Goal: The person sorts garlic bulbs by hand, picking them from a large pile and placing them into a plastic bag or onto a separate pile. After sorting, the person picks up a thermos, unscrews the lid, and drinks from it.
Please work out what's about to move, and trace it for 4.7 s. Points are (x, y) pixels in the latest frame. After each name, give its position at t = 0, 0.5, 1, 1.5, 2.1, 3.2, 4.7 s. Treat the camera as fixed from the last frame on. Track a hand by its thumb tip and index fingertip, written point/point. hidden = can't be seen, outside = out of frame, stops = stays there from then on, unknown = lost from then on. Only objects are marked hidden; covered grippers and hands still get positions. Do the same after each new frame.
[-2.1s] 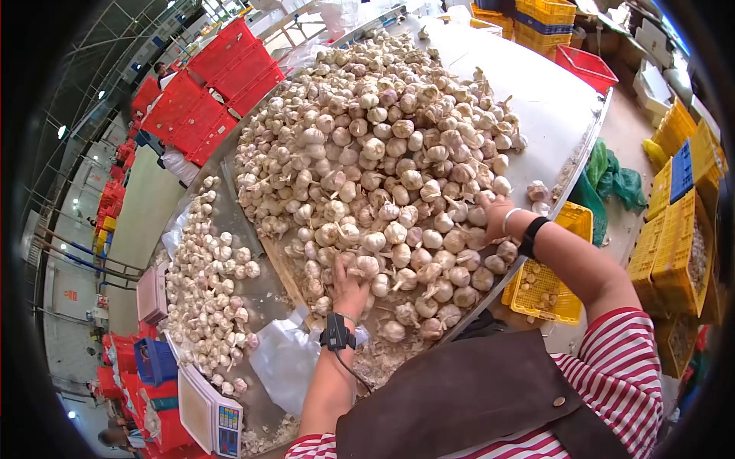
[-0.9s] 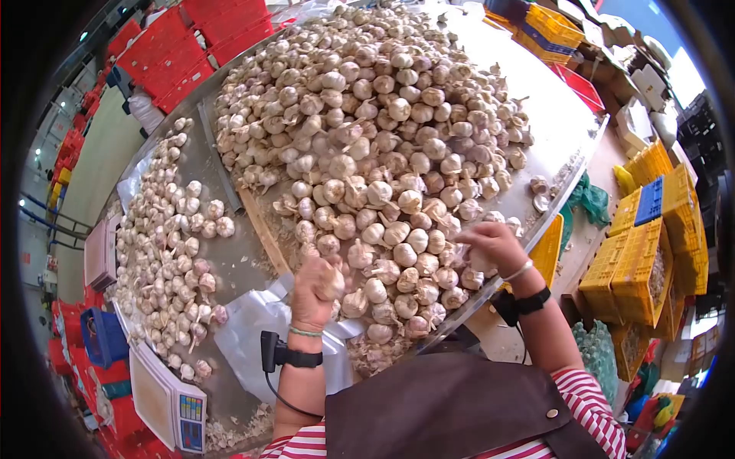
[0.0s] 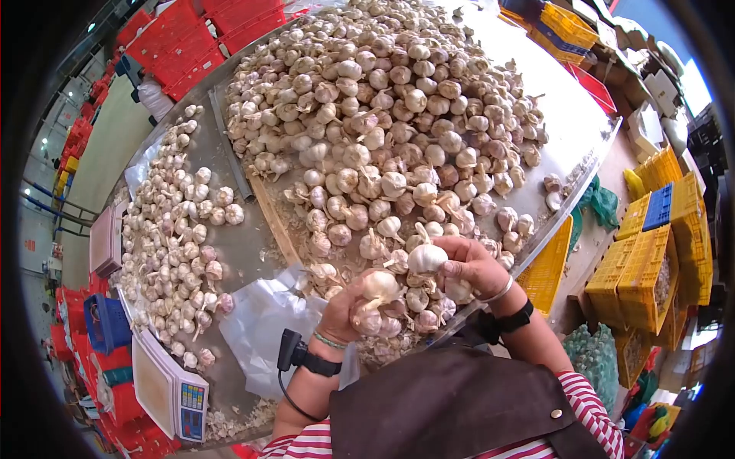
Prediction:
white garlic bulb with stem: (426, 258) (440, 316) (450, 322) (439, 298) (430, 302) hidden hidden
handful of garlic bulbs: (377, 303) (418, 355) (428, 361) (427, 361) (420, 355) hidden hidden
left hand: (369, 282)/(392, 273) (424, 314)/(445, 320) (442, 325)/(453, 326) (421, 299)/(461, 322) (430, 320)/(446, 324) (391, 236)/(400, 219) (331, 312)/(380, 306)
right hand: (441, 267)/(424, 242) (450, 319)/(442, 304) (461, 326)/(450, 309) (458, 296)/(438, 280) (444, 307)/(431, 285) (480, 281)/(481, 277) (371, 326)/(354, 297)

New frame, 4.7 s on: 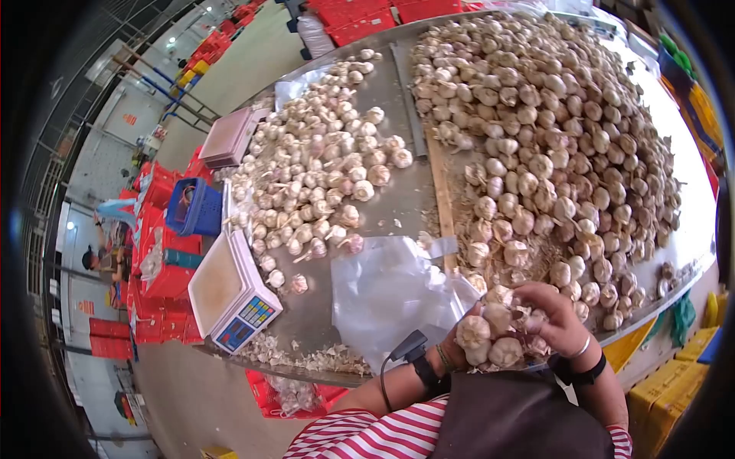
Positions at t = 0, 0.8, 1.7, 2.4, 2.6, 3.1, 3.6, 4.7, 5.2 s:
handful of garlic bulbs: hidden hidden hidden (535, 377) (541, 394) (529, 339) (349, 199) hidden hidden
left hand: (475, 298)/(516, 312) (539, 299)/(544, 280) (552, 320)/(557, 315) (536, 366)/(533, 363) (532, 390)/(555, 385) (517, 307)/(548, 325) (339, 200)/(330, 188) (564, 229)/(571, 218) (555, 268)/(570, 275)
right hand: (523, 326)/(519, 293) (626, 316)/(626, 297) (577, 269)/(575, 259) (578, 315)/(588, 309) (586, 311)/(592, 304) (534, 374)/(543, 317) (614, 276)/(620, 254) (602, 252)/(606, 237) (605, 277)/(602, 246)

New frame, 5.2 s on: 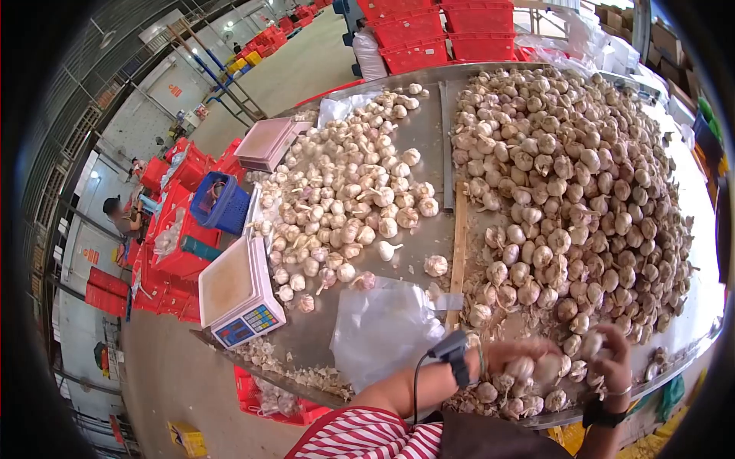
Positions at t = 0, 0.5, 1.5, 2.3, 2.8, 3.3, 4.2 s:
handful of garlic bulbs: (531, 368) (442, 325) hidden hidden hidden hidden hidden
handful of garlic bulbs: hidden hidden (553, 301) (537, 301) (498, 375) hidden hidden
left hand: (545, 346)/(559, 353) (438, 326)/(450, 311) (549, 309)/(558, 297) (539, 316)/(542, 291) (477, 345)/(513, 361) (438, 288)/(439, 279) (504, 366)/(518, 372)
right hand: (590, 363)/(596, 332) (563, 351)/(565, 333) (655, 346)/(648, 329) (597, 341)/(605, 329) (524, 396)/(537, 358) (589, 357)/(596, 345) (561, 353)/(571, 336)

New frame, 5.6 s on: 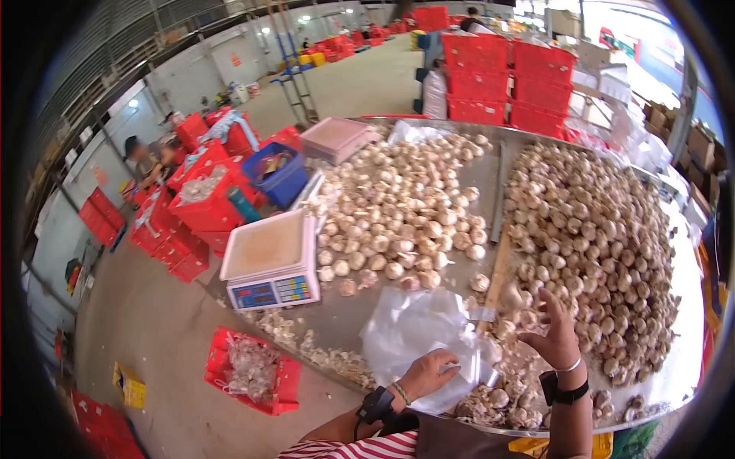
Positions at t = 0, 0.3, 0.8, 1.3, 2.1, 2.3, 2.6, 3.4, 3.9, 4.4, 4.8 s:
teal thermos: (243, 207) (243, 207) (243, 207) (243, 207) (223, 183) (245, 217) (248, 270) (284, 360) (304, 344) (260, 350) (236, 331)
steel thermos cap: hidden (233, 193) (233, 193) (233, 193) (204, 167) (251, 201) (255, 255) (391, 319) (415, 357) stops
cream thermos stopper: hidden hidden hidden hidden hidden hidden hidden (280, 318) (301, 313) (201, 328) (180, 300)
left hand: (455, 370)/(454, 361) (359, 362)/(355, 354) (240, 277)/(218, 264) (236, 214)/(220, 210) (230, 191)/(233, 183) (245, 229)/(258, 212) (224, 286)/(263, 284) (274, 380)/(303, 358) (297, 368)/(300, 328) (238, 368)/(268, 336) (225, 356)/(233, 318)
right hand: (522, 339)/(536, 306) (467, 381)/(469, 357) (469, 346)/(475, 325) (391, 319)/(400, 311) (314, 251)/(326, 236) (236, 231)/(265, 189) (235, 260)/(245, 231) (368, 335)/(386, 309) (283, 330)/(308, 300) (195, 345)/(207, 313) (171, 330)/(189, 276)

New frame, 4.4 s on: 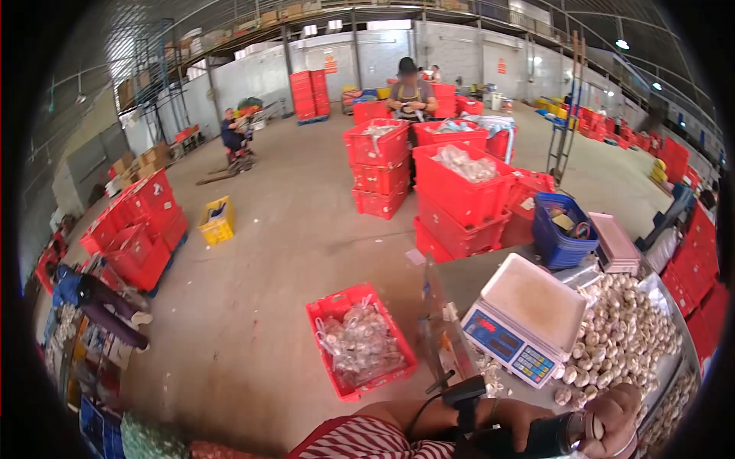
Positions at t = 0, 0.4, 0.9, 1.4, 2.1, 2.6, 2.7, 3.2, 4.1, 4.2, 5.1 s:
teal thermos: (535, 438) (546, 413) (539, 431) (535, 444) (556, 453) (597, 443) (602, 442) (617, 442) (629, 442) stops
cream thermos stopper: (593, 427) (593, 380) (582, 405) (586, 422) outside outside outside outside outside stops
left hand: (518, 452)/(560, 433) (536, 442)/(556, 400) (523, 458)/(535, 421) outside/(538, 432) (618, 416)/(629, 405) (658, 404)/(663, 409) (663, 403)/(669, 408) unknown
right hand: (576, 444)/(591, 406) (595, 426)/(612, 357) (577, 427)/(596, 378) (568, 447)/(587, 407) outside outside outside outside outside stops

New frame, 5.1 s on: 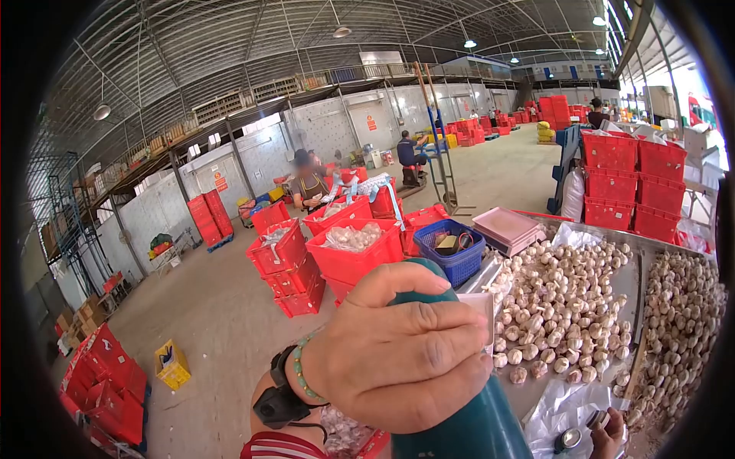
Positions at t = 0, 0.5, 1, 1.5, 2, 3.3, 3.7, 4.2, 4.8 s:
teal thermos: (454, 407) (457, 406) (482, 432) (515, 440) (522, 445) (537, 443) (528, 450) (508, 440) (403, 264)
cream thermos stopper: (598, 420) (598, 421) (613, 402) (559, 415) (560, 398) (570, 426) (562, 429) (539, 419) (392, 250)
left hand: (463, 371)/(464, 373) (464, 368)/(466, 371) (492, 417)/(508, 397) (519, 458)/(528, 425) (529, 455)/(542, 435) (539, 458)/(540, 434) outside/(535, 439) (510, 458)/(514, 430) (415, 273)/(405, 259)
right hand: (597, 427)/(604, 409) (595, 427)/(604, 410) (617, 409)/(623, 388) (546, 430)/(548, 403) (563, 386)/(550, 395) (571, 415)/(567, 409) (554, 427)/(549, 421) (530, 416)/(530, 406) (534, 397)/(538, 393)

